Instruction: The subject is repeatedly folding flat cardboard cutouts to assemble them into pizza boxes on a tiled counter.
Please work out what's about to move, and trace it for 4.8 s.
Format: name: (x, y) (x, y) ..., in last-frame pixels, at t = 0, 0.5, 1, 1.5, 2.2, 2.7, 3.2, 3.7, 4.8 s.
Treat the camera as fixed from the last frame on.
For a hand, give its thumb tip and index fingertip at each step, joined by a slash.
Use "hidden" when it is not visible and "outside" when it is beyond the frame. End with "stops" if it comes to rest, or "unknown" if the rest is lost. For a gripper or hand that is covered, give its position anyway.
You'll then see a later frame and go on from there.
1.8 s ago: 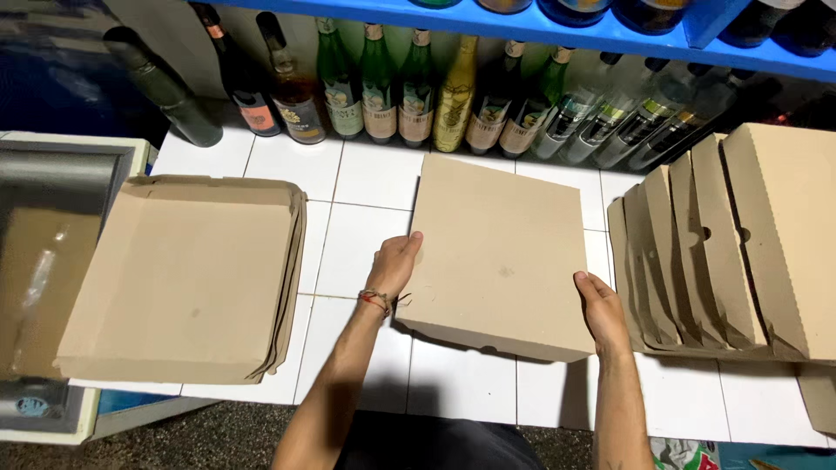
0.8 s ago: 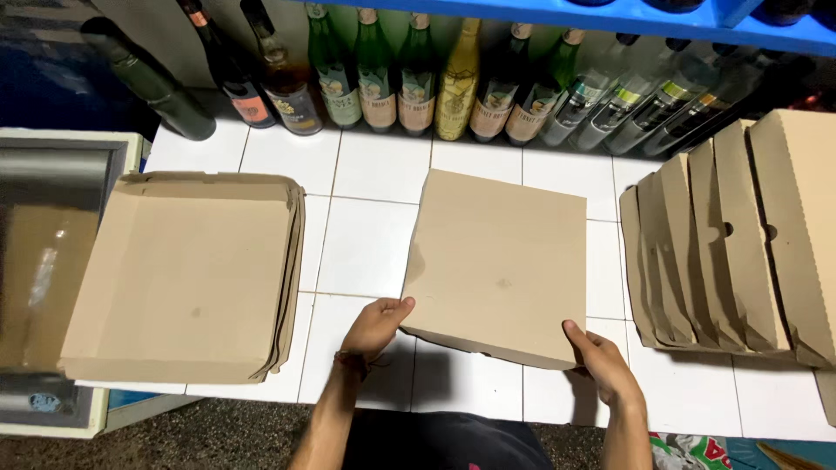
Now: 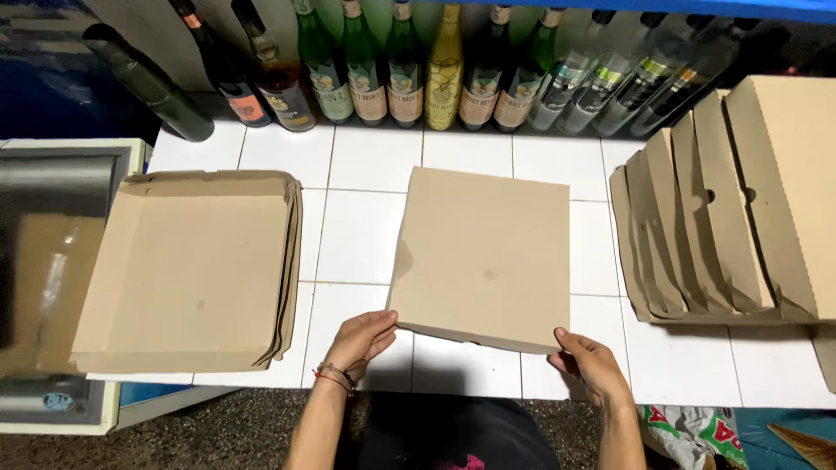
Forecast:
closed cardboard pizza box: (483, 258) (481, 263) (479, 259) (472, 258) (437, 261) (539, 255) (719, 251) (767, 199) (784, 203)
left hand: (395, 316)/(393, 313) (397, 282)/(381, 280) (418, 219)/(403, 202) (394, 198)/(399, 213) (341, 222)/(329, 229) (436, 211)/(451, 205) (750, 173)/(730, 140) (816, 119)/(795, 132) outside
right hand: (558, 332)/(556, 338) (560, 299)/(576, 298) (556, 229)/(574, 219) (575, 196)/(562, 206) (542, 306)/(548, 285) (782, 376)/(775, 361) outside outside outside

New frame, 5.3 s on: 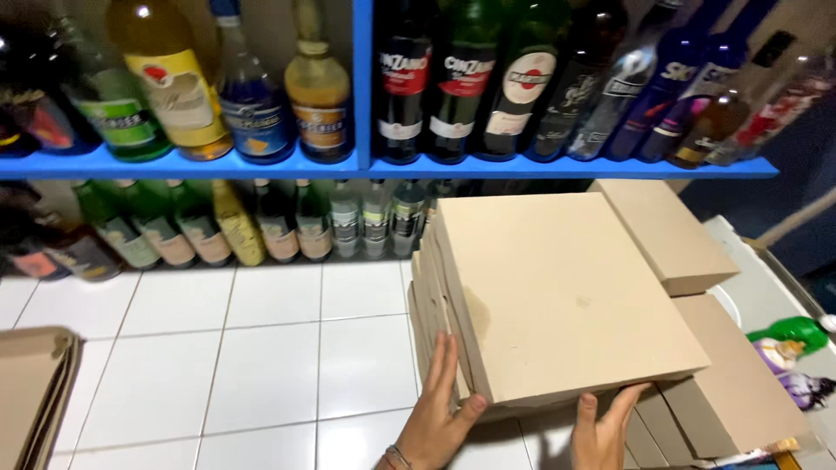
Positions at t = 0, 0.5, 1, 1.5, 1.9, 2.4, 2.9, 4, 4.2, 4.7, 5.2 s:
closed cardboard pizza box: (559, 294) (542, 277) stops
cardboard pizza box tray: (26, 398) (26, 398) (26, 398) (26, 398) outside outside outside outside outside outside outside
left hand: (481, 394)/(452, 334) (376, 458)/(365, 420) outside outside outside outside outside outside outside outside outside
right hand: (592, 386)/(649, 384) (516, 439)/(568, 421) outside/(335, 469) outside outside outside outside outside outside outside/(100, 457) outside/(121, 450)

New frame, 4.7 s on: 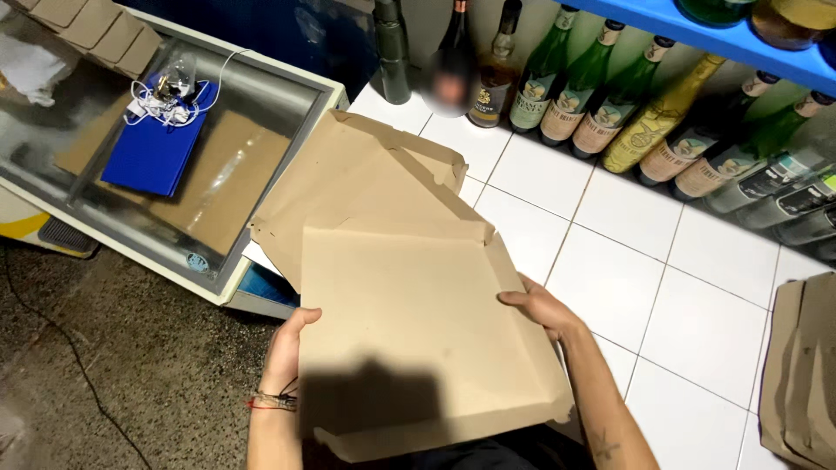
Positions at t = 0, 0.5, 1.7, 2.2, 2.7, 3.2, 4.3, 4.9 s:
cardboard pizza box tray: (421, 337) (465, 332) (570, 342) (600, 325) (571, 316) (586, 319) (585, 319) (596, 318)
left hand: (316, 312)/(326, 315) (339, 280)/(357, 274) (473, 251)/(463, 246) (536, 271)/(526, 261) (539, 202)/(540, 190) (540, 200)/(549, 202) (550, 197)/(557, 203) (548, 199)/(558, 207)
right hand: (499, 295)/(496, 277) (528, 311)/(519, 283) (669, 350)/(676, 335) (709, 353)/(717, 348) (629, 265)/(640, 249) (568, 209)/(567, 201) (574, 217)/(570, 197) (570, 212)/(564, 206)

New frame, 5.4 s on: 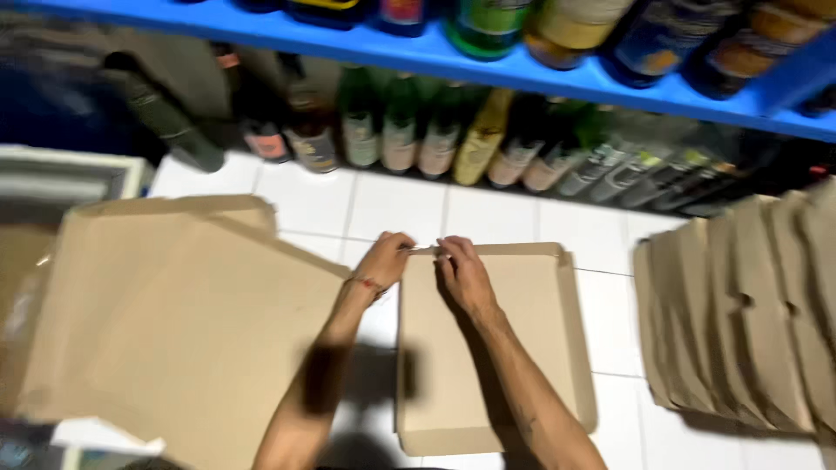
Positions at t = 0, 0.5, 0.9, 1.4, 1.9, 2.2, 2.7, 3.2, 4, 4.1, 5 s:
cardboard pizza box tray: (491, 346) (492, 352) (486, 358) (479, 363) (479, 365) (479, 367) (481, 362) (509, 340) (495, 355) (500, 352) (505, 348)
left hand: (405, 251)/(413, 244) (505, 270)/(510, 259) (543, 251)/(563, 243) (535, 239)/(533, 242) (540, 254)/(544, 256) (538, 262)/(541, 265) (521, 257)/(528, 251) (402, 371)/(411, 361) (388, 412)/(398, 406) (395, 408)/(403, 397) (419, 266)/(419, 258)
right hand: (442, 258)/(437, 241) (565, 287)/(581, 272) (565, 281)/(567, 262) (551, 281)/(552, 268) (549, 289)/(544, 276) (547, 286)/(544, 278) (555, 313)/(559, 301) (503, 295)/(505, 291) (511, 460)/outside (546, 435)/(557, 409) (479, 286)/(479, 267)

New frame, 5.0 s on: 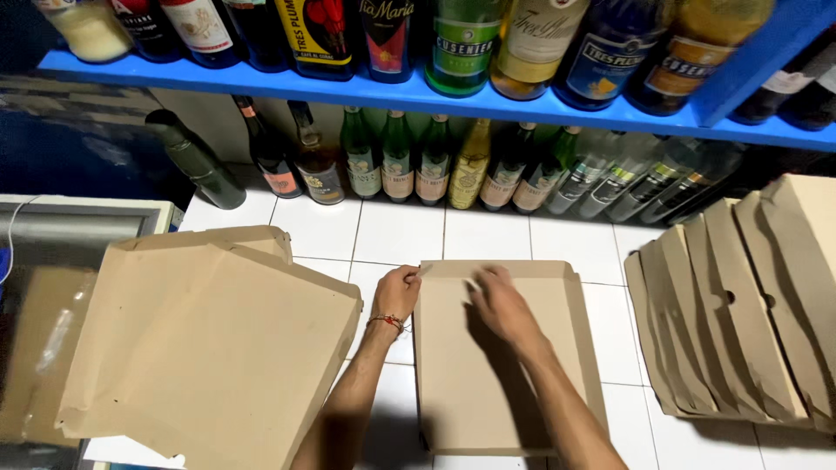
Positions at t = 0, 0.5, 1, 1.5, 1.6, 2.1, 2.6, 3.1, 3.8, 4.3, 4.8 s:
cardboard pizza box tray: (504, 355) (507, 358) (505, 363) (516, 354) (520, 352) (502, 355) (499, 365) (476, 374) (465, 372) stops
left hand: (419, 281)/(419, 273) (412, 285)/(414, 282) (409, 287)/(409, 284) (420, 290)/(427, 288) (426, 291)/(432, 291) (414, 285)/(426, 283) (463, 280)/(464, 270) (525, 284)/(530, 279) (522, 267)/(520, 263) (515, 270)/(516, 271) (513, 268)/(515, 270)
right hand: (473, 292)/(473, 276) (443, 279)/(436, 273) (443, 293)/(438, 289) (443, 297)/(437, 294) (442, 298)/(437, 296) (488, 289)/(493, 271) (565, 292)/(571, 283) (543, 296)/(543, 286) (526, 298)/(523, 287) (527, 308)/(521, 294) (526, 307)/(521, 295)

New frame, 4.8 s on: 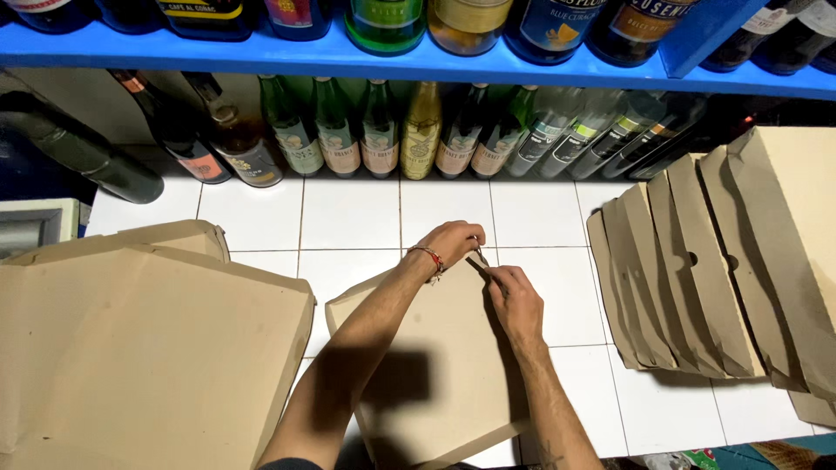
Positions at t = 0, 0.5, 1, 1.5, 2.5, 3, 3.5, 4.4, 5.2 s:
notched cardboard pizza box lid: (170, 362) (170, 362) (170, 362) (174, 383) (162, 443) outside (386, 385) (468, 383) (453, 335)
left hand: (477, 244)/(479, 245) (483, 258)/(482, 262) (365, 361)/(374, 352) (268, 443)/(273, 426) outside outside outside/(231, 436) (367, 386)/(348, 372) (356, 261)/(350, 242)
right hand: (493, 283)/(486, 271) (500, 282)/(499, 274) (524, 330)/(519, 324) (462, 334)/(481, 297) (293, 345)/(286, 333) (295, 426)/(293, 380) (480, 434)/(517, 398) (554, 369)/(560, 369) (531, 278)/(541, 268)

